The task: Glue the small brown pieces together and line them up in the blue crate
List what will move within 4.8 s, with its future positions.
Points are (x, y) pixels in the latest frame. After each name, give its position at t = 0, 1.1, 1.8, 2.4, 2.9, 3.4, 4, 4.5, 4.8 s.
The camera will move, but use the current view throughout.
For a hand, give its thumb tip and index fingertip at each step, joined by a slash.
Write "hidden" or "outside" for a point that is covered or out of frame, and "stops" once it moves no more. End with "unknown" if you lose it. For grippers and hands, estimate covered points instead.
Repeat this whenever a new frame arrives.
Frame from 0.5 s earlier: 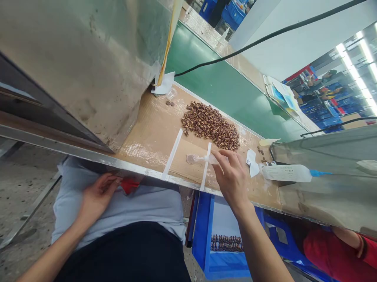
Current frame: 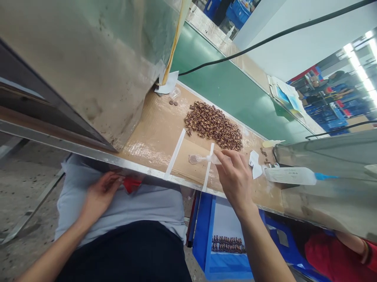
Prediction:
small translucent squeeze bottle: (214, 159) (214, 158) (136, 205) (115, 206) hidden hidden (212, 156) stops
left hand: (124, 177)/(121, 176) (124, 177)/(120, 176) (121, 219)/(115, 197) (99, 217)/(96, 194) (124, 204)/(128, 186) (138, 194)/(139, 174) (138, 183)/(147, 169) stops
right hand: (225, 161)/(213, 150) (222, 161)/(214, 150) (115, 221)/(115, 201) (104, 217)/(105, 196) unknown

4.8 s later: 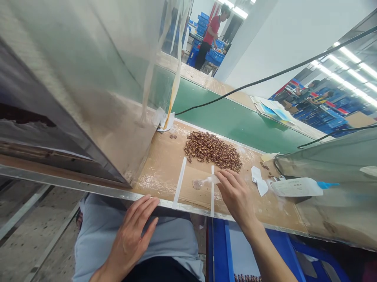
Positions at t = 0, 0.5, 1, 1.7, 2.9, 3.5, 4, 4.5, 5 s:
small translucent squeeze bottle: (214, 179) (214, 179) (220, 177) (156, 144) (159, 141) stops
right hand: (221, 181)/(213, 172) (221, 182)/(213, 172) (218, 180)/(219, 172) (153, 148)/(154, 140) (269, 174)/(265, 173) (259, 171)/(263, 173) (248, 178)/(247, 180) (214, 181)/(213, 185) (213, 179)/(213, 183)

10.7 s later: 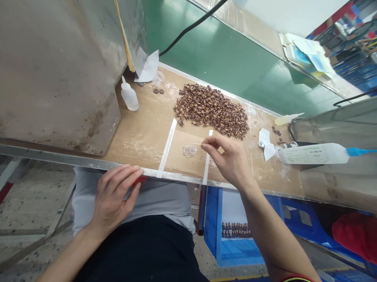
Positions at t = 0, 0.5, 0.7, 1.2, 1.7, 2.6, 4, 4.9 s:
right hand: (205, 144)/(205, 150) (207, 147)/(207, 153) (211, 149)/(211, 154) (204, 149)/(204, 154) (207, 145)/(207, 151) (208, 151)/(208, 156) (208, 150)/(207, 155) (210, 153)/(208, 158)

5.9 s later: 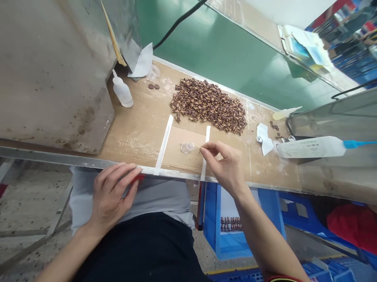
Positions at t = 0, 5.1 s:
left hand: (135, 178)/(141, 166) outside
right hand: (204, 149)/(202, 153) (214, 148)/(215, 149)

